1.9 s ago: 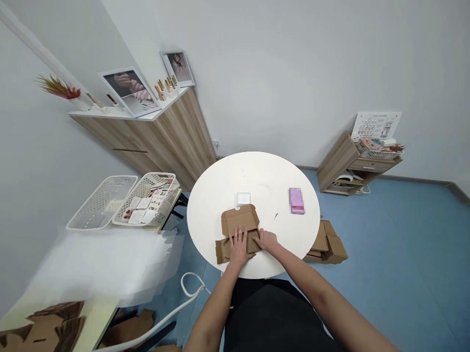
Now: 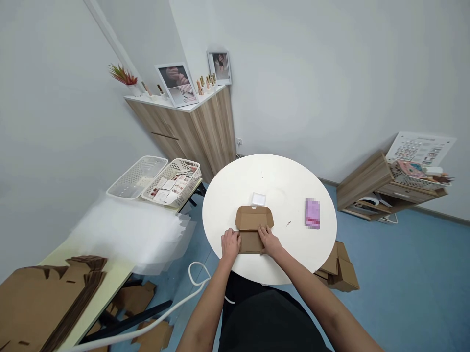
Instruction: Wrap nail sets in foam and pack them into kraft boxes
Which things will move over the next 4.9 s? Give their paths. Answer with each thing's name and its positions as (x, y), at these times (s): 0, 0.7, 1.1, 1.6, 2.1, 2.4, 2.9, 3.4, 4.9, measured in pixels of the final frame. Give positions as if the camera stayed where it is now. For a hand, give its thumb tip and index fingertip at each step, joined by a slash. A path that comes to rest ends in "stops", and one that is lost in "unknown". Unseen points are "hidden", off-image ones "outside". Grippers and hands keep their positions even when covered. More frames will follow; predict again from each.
kraft cardboard mailer box: (253, 230) (253, 229) (253, 229) (241, 232) (227, 216) (227, 211) (229, 207) (249, 208) (258, 211)
white foam-wrapped nail set: (258, 199) (258, 199) (258, 199) (258, 199) (258, 199) (258, 201) (257, 200) (252, 217) (259, 225)
left hand: (239, 236)/(240, 237) (245, 238)/(243, 243) (239, 240)/(240, 239) (237, 244)/(232, 233) (230, 237)/(222, 217) (227, 231)/(220, 211) (229, 227)/(223, 207) (247, 230)/(244, 209) (247, 200)/(245, 194)
right hand: (263, 257)/(257, 228) (262, 256)/(256, 228) (263, 257)/(256, 228) (253, 259)/(244, 230) (247, 212)/(248, 203) (260, 201)/(269, 201) (257, 198)/(262, 200) (252, 218)/(257, 215) (271, 201)/(275, 199)

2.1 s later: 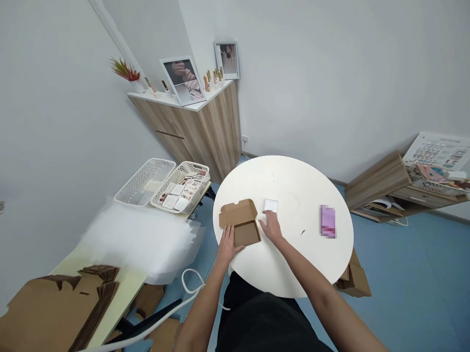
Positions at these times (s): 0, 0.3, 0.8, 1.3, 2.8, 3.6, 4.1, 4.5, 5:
kraft cardboard mailer box: (240, 223) (239, 217) (242, 213) (262, 214) (273, 219) (278, 228) (276, 235) (276, 239) (278, 233)
white foam-wrapped nail set: (270, 206) (270, 206) (269, 206) (266, 225) (273, 232) (273, 232) hidden hidden hidden
left hand: (243, 245)/(234, 224) (240, 238)/(232, 218) (242, 234)/(235, 213) (261, 238)/(257, 215) (261, 208)/(258, 200) (261, 219)/(268, 213) (261, 247)/(266, 232) (262, 256)/(264, 236) (262, 235)/(262, 229)
right hand: (261, 220)/(262, 210) (273, 207)/(282, 206) (270, 205)/(275, 206) (267, 226)/(272, 223) (288, 210)/(290, 206) (295, 220)/(291, 215) (299, 249)/(289, 233) (296, 256)/(288, 238) (297, 235)/(292, 228)

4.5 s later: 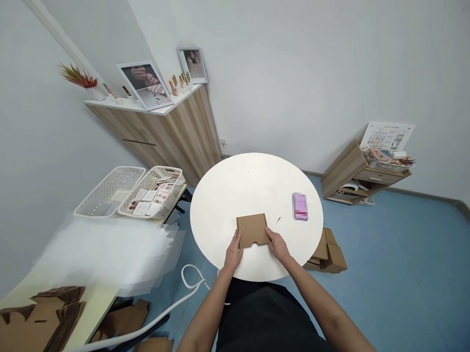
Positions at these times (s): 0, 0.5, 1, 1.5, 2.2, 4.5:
kraft cardboard mailer box: (253, 230) (252, 223) (252, 226) (251, 227) (251, 232) (322, 246)
left hand: (241, 248)/(241, 229) (237, 227)/(237, 222) (240, 221)/(239, 222) (237, 236)/(238, 223) (239, 238)/(236, 228) (322, 258)/(315, 249)
right hand: (273, 243)/(265, 228) (269, 222)/(265, 216) (267, 222)/(263, 222) (269, 236)/(265, 221) (265, 239)/(265, 225) (333, 258)/(329, 253)

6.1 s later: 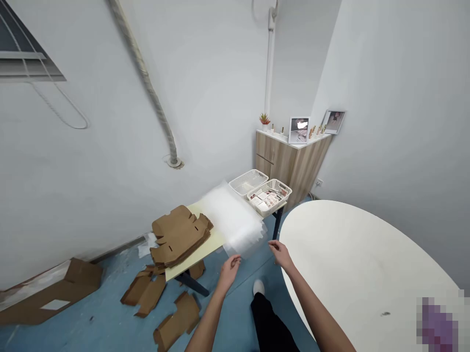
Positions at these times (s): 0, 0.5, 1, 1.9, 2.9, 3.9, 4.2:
clear hinged plastic case: hidden hidden hidden (251, 185) (332, 248) (349, 268) (358, 266)
left hand: (241, 259)/(241, 256) (243, 205)/(244, 198) (247, 198)/(246, 190) (245, 179)/(256, 185) (328, 244)/(328, 237) (346, 253)/(353, 267) (348, 259)/(345, 254)
right hand: (270, 245)/(267, 244) (260, 191)/(258, 190) (256, 183)/(256, 182) (254, 184)/(253, 183) (335, 245)/(333, 241) (349, 269)/(352, 251) (366, 262)/(358, 255)

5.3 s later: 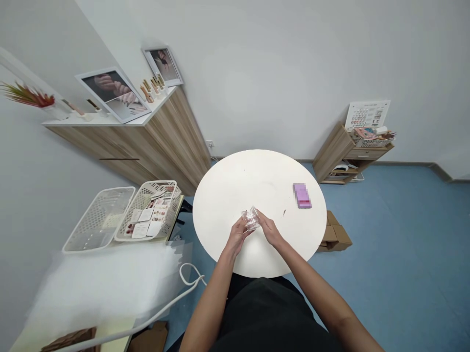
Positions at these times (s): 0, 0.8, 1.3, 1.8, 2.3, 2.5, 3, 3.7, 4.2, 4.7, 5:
card of press-on nails: hidden hidden hidden hidden hidden hidden hidden (118, 218) (197, 221) (232, 218) (239, 217)
left hand: (247, 218)/(249, 212) (225, 222)/(228, 223) (155, 236)/(154, 231) (150, 236)/(154, 229) (149, 237)/(154, 230) (149, 237)/(154, 231) (150, 236)/(155, 231) (163, 226)/(164, 214) (221, 233)/(221, 217) (239, 230)/(237, 218) (244, 230)/(241, 216)
right hand: (259, 216)/(253, 207) (264, 217)/(264, 216) (198, 212)/(199, 210) (165, 203)/(166, 200) (167, 205)/(170, 203) (166, 203)/(168, 200) (167, 204)/(167, 201) (171, 218)/(164, 220) (225, 226)/(216, 226) (257, 226)/(250, 219) (267, 229)/(261, 222)

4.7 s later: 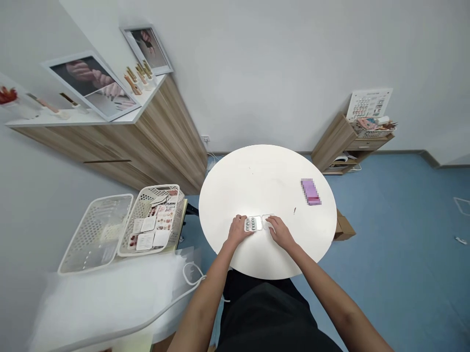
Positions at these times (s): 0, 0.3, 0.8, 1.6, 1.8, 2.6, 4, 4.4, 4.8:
clear hinged plastic case: (261, 223) (261, 223) (262, 221) (263, 222) (263, 222) (262, 208) (248, 227) stops
card of press-on nails: (250, 224) (256, 221) (256, 223) (265, 222) (265, 222) (262, 207) (248, 227) stops
white foam sheet: (110, 308) (110, 308) (110, 308) (110, 308) (110, 308) (110, 308) (117, 306) (117, 305) (122, 304)
left hand: (252, 232)/(249, 219) (256, 231)/(252, 217) (253, 232)/(250, 221) (260, 238)/(263, 226) (262, 241)/(265, 227) (253, 228)/(255, 219) (130, 322)/(140, 310) (144, 322)/(152, 312) (156, 326)/(156, 315)
right hand: (272, 228)/(265, 220) (282, 229)/(274, 223) (277, 222)/(275, 218) (269, 231)/(262, 227) (270, 235)/(263, 226) (267, 222)/(262, 211) (165, 297)/(149, 289) (164, 301)/(157, 301) (164, 300)/(167, 303)

